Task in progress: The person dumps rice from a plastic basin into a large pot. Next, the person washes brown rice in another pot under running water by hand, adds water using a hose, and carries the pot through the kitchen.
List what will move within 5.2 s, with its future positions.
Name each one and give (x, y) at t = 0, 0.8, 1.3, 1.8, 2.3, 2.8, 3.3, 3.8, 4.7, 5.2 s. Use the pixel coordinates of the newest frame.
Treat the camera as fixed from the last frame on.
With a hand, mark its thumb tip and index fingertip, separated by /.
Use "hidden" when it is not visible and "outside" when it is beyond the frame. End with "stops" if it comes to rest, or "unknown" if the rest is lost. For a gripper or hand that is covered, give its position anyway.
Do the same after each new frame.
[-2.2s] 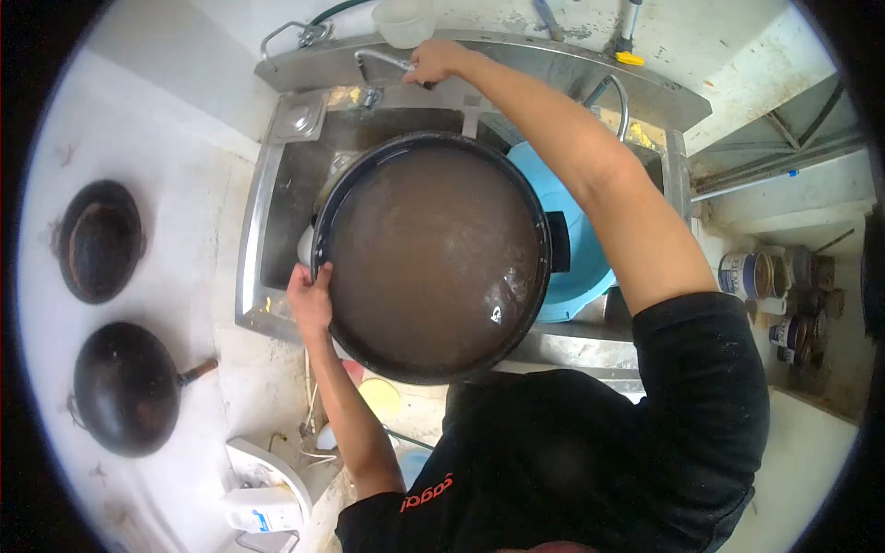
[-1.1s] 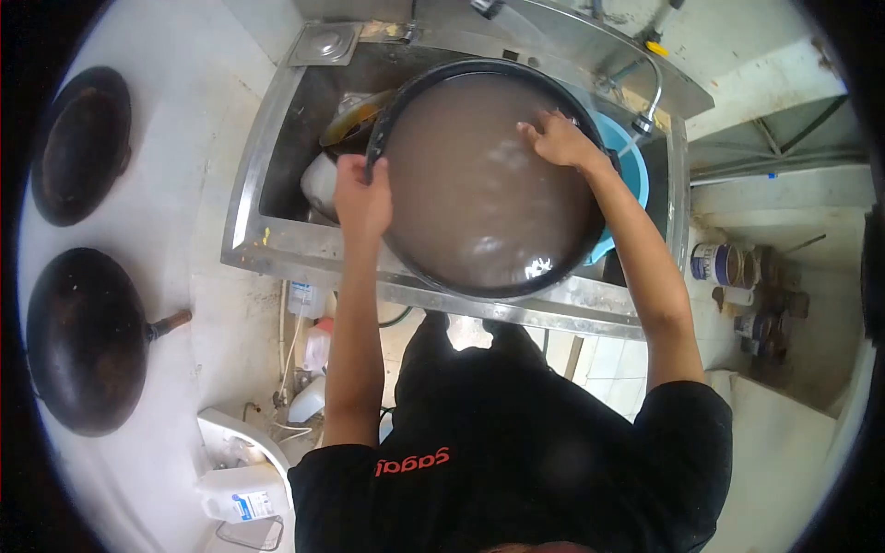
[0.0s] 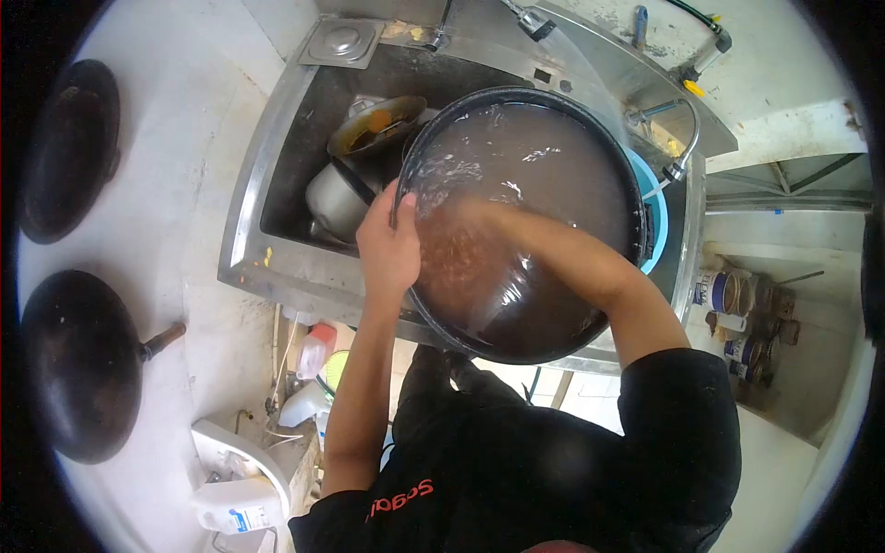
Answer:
large black pot of brown rice: (521, 225) (534, 233) (540, 242) (520, 220) (501, 203) (498, 199) (490, 194) (483, 188) (470, 183) (461, 180)
left hand: (410, 197)/(400, 181) (410, 200)/(395, 178) (398, 157)/(409, 154) (445, 52)/(490, 71) (398, 56)/(458, 70) (398, 55)/(446, 68) (387, 60)/(434, 75) (378, 64)/(424, 75) (364, 83)/(404, 82) (359, 97)/(391, 95)
right hand: (444, 232)/(448, 229) (675, 221)/(654, 200) (597, 324)/(597, 322) (585, 327)/(594, 307) (589, 319)/(600, 296) (584, 307)/(596, 282) (577, 298)/(593, 272) (570, 287)/(584, 259) (552, 271)/(562, 243) (536, 258)/(544, 236)

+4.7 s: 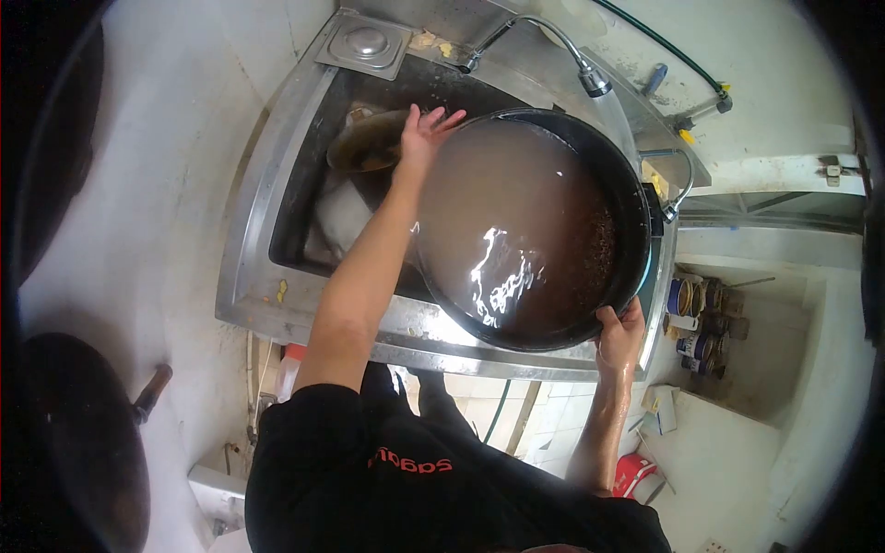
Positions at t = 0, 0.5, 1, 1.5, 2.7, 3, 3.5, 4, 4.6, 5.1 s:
large black pot of brown rice: (532, 231) (522, 225) (521, 225) (569, 247) (593, 298) (580, 287) (552, 267) (544, 261) (535, 250) (547, 255)
left hand: (411, 102)/(449, 107) (397, 115)/(427, 117) (394, 108)/(425, 109) (488, 84)/(494, 91) (510, 135)/(527, 146) (488, 121)/(512, 136) (450, 118)/(473, 129) (443, 121)/(465, 131) (433, 126)/(462, 138) (436, 123)/(464, 134)
right hand: (603, 312)/(607, 287) (594, 303)/(598, 284) (598, 299)/(601, 283) (614, 318)/(619, 303) (636, 376)/(643, 357) (638, 371)/(646, 362) (627, 356)/(637, 356) (626, 346)/(635, 346) (625, 325)/(631, 334) (633, 329)/(640, 339)

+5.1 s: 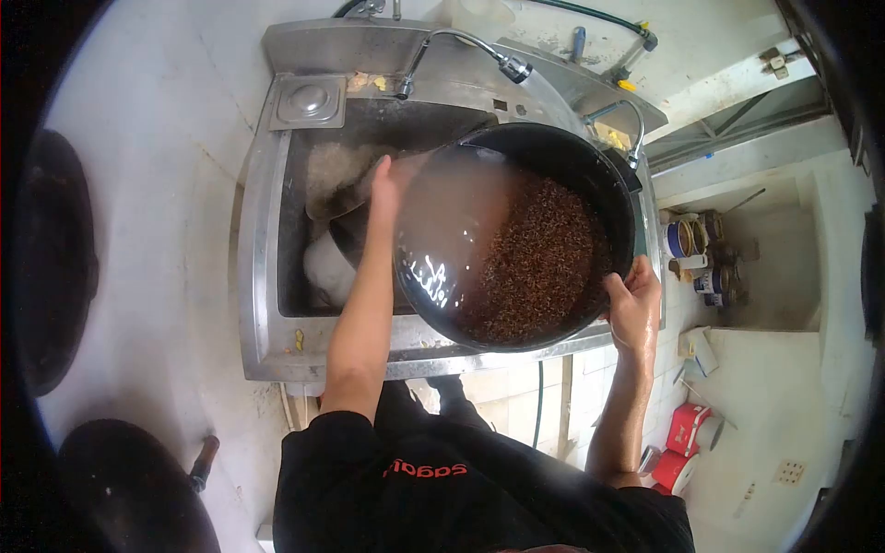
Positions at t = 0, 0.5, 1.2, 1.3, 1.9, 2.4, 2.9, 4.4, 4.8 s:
large black pot of brown rice: (516, 236) (532, 250) (533, 250) (533, 251) (524, 251) (507, 243) (523, 254) (532, 257) (533, 256)
left hand: (388, 154)/(416, 154) (459, 128)/(453, 123) (516, 156)/(498, 150) stops
right hand: (613, 276)/(622, 282) (615, 312)/(616, 298) (625, 310)/(631, 310) (629, 310)/(640, 304) (484, 198)/(483, 189) (524, 308)/(520, 292) (481, 238)/(481, 206) (486, 240)/(492, 207) (531, 241)/(540, 213)

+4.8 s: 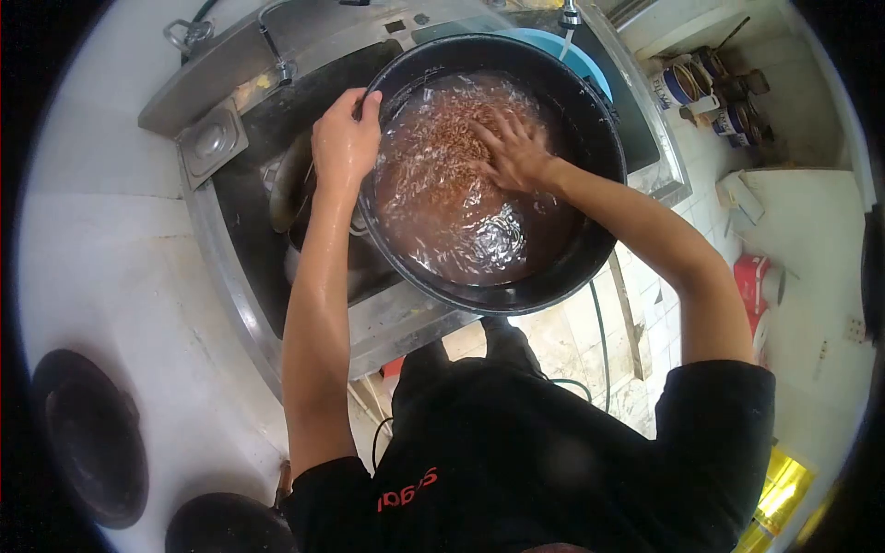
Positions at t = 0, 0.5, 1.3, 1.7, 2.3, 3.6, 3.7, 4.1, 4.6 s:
flexible faucet with spray head: (339, 3) (339, 3) (339, 3) (329, 14) (330, 30) (338, 28) (335, 29) (332, 26) (330, 23)
left hand: (376, 94)/(365, 93) (379, 93)/(365, 93) outside/(335, 20) outside (341, 5)/(334, 20) (343, 7)/(336, 28) (342, 6)/(342, 24) (338, 9)/(347, 24) (367, 27)/(342, 39)
right hand: (474, 163)/(476, 124) (476, 232)/(481, 210) (607, 220)/(644, 190) (613, 224)/(635, 203) (510, 262)/(503, 237) (483, 265)/(456, 241) (493, 272)/(467, 257) (541, 267)/(556, 263) (503, 197)/(520, 154)

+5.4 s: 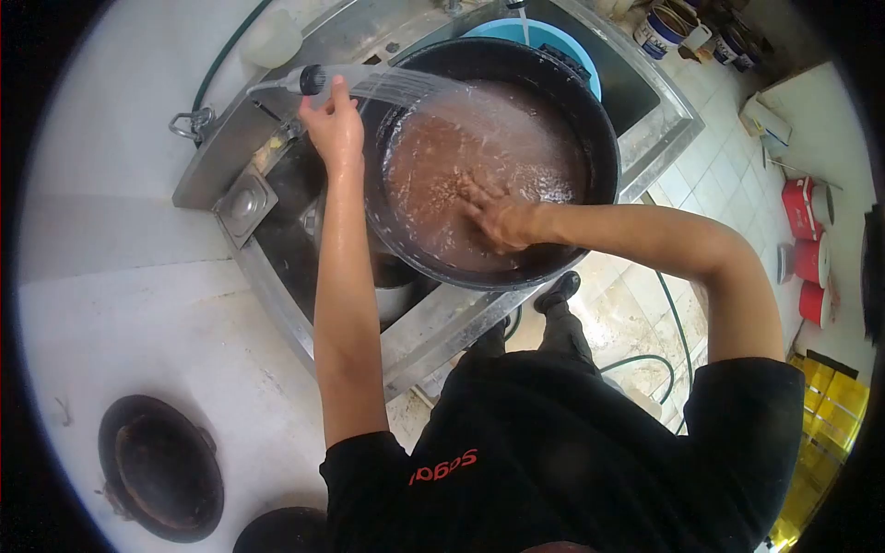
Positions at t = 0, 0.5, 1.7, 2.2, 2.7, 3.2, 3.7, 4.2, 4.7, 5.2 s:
left hand: (341, 79)/(309, 98) (333, 81)/(308, 99) (320, 80)/(315, 91) (321, 82)/(323, 94) stops
right hand: (483, 240)/(462, 204) (547, 222)/(551, 211) (581, 169)/(582, 163) stops

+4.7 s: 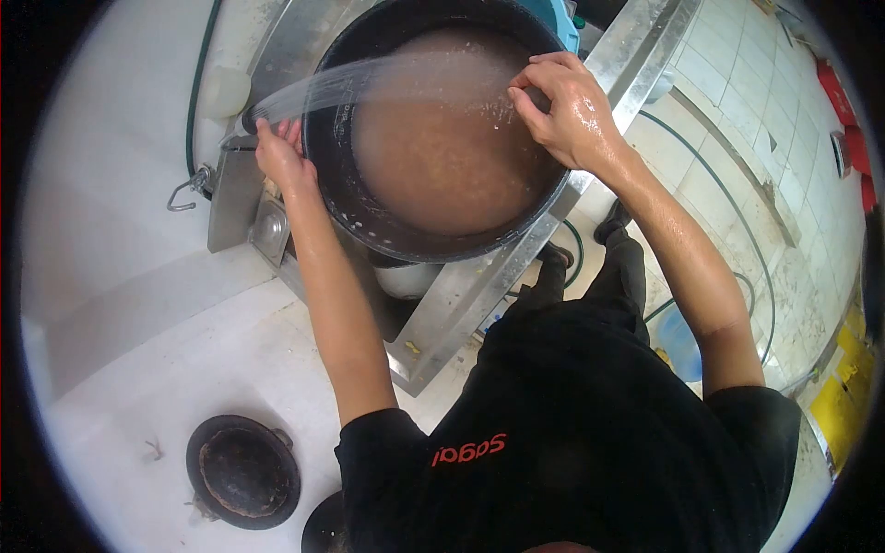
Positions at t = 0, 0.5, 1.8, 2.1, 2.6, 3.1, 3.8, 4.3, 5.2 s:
flexible faucet with spray head: (248, 123) (249, 124) (247, 125) (249, 124) (251, 122) (252, 120) (252, 118) (253, 118) (266, 122)
left hand: (260, 121)/(273, 123) (259, 122)/(273, 123) (260, 120)/(240, 144) (262, 111)/(240, 131) (259, 109)/(244, 123) (261, 106)/(243, 121) (260, 102)/(244, 115) (264, 101)/(243, 115) (263, 103)/(278, 116)

